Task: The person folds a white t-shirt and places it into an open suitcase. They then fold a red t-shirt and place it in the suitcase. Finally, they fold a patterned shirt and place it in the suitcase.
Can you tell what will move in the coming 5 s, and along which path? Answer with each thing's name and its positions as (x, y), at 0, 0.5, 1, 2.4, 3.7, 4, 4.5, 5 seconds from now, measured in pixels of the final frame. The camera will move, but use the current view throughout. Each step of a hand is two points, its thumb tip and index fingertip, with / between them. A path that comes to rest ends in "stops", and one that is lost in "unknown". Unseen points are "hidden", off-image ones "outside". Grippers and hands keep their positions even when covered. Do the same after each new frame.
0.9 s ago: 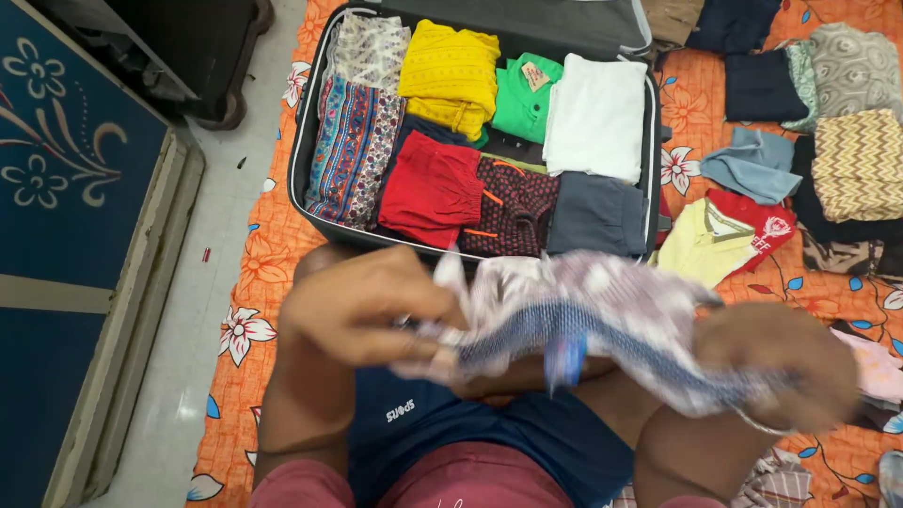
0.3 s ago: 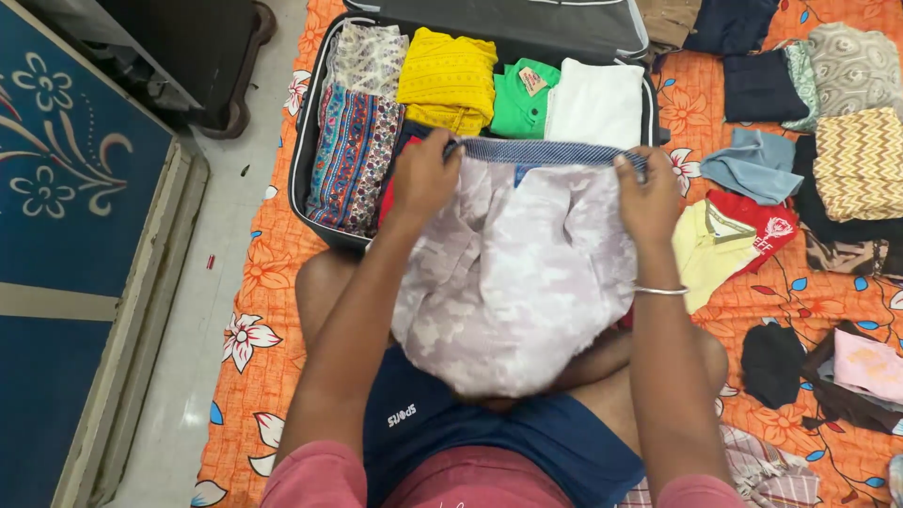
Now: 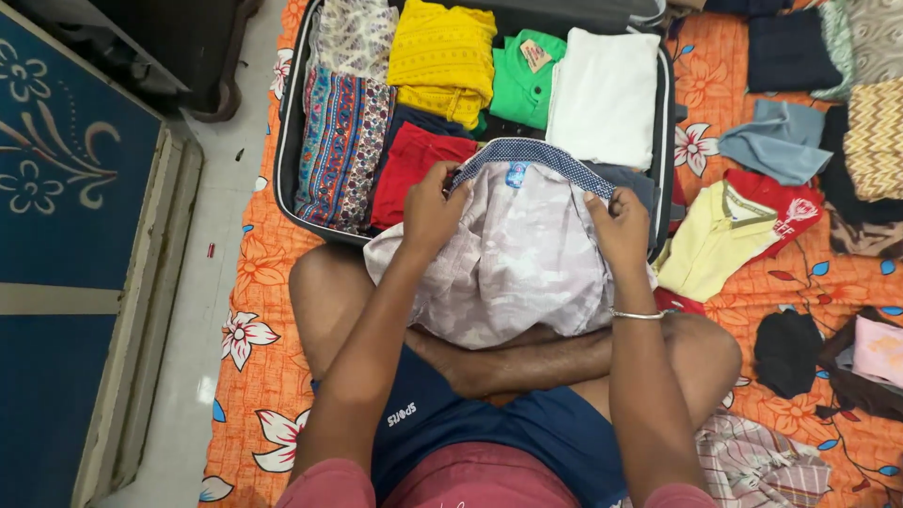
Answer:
left hand: (469, 183)/(459, 169) (507, 212)/(510, 197) (516, 217)/(512, 216) (514, 222)/(512, 219) (513, 226)/(513, 224) stops
right hand: (590, 195)/(601, 200) (533, 222)/(543, 217) (530, 224)/(535, 234) (521, 230)/(527, 234) (524, 231)/(527, 229) (522, 232)/(524, 227) (519, 236)/(522, 229) (516, 238)/(521, 230)

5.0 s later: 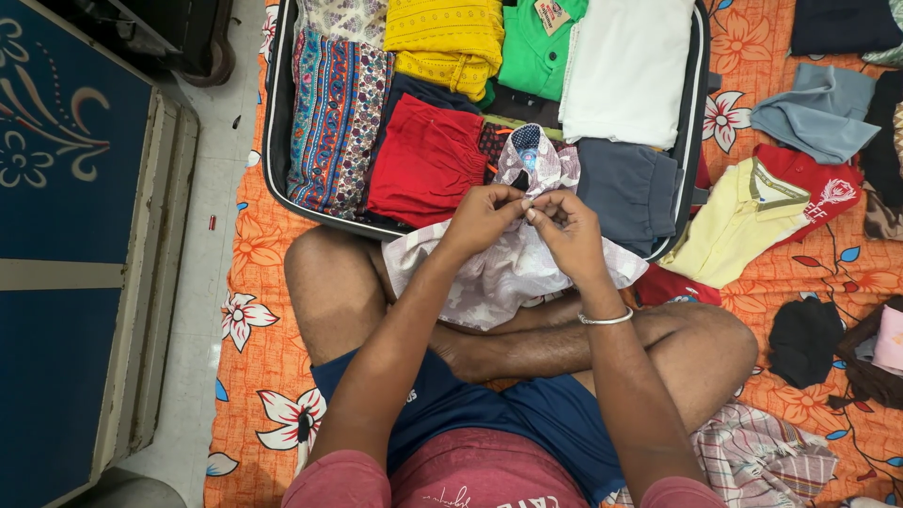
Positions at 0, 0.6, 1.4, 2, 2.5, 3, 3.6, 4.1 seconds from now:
left hand: (526, 203)/(529, 202) (524, 203)/(525, 206) (523, 203)/(526, 204) (517, 205)/(522, 198) (519, 201)/(518, 188) (492, 175)/(490, 165) (530, 201)/(526, 193) (514, 185)/(530, 155)
right hand: (529, 214)/(535, 206) (526, 217)/(535, 208) (527, 216)/(536, 208) (526, 216)/(535, 209) (531, 210)/(533, 203) (545, 220)/(556, 213) (557, 201)/(567, 199) (559, 204)/(569, 199)

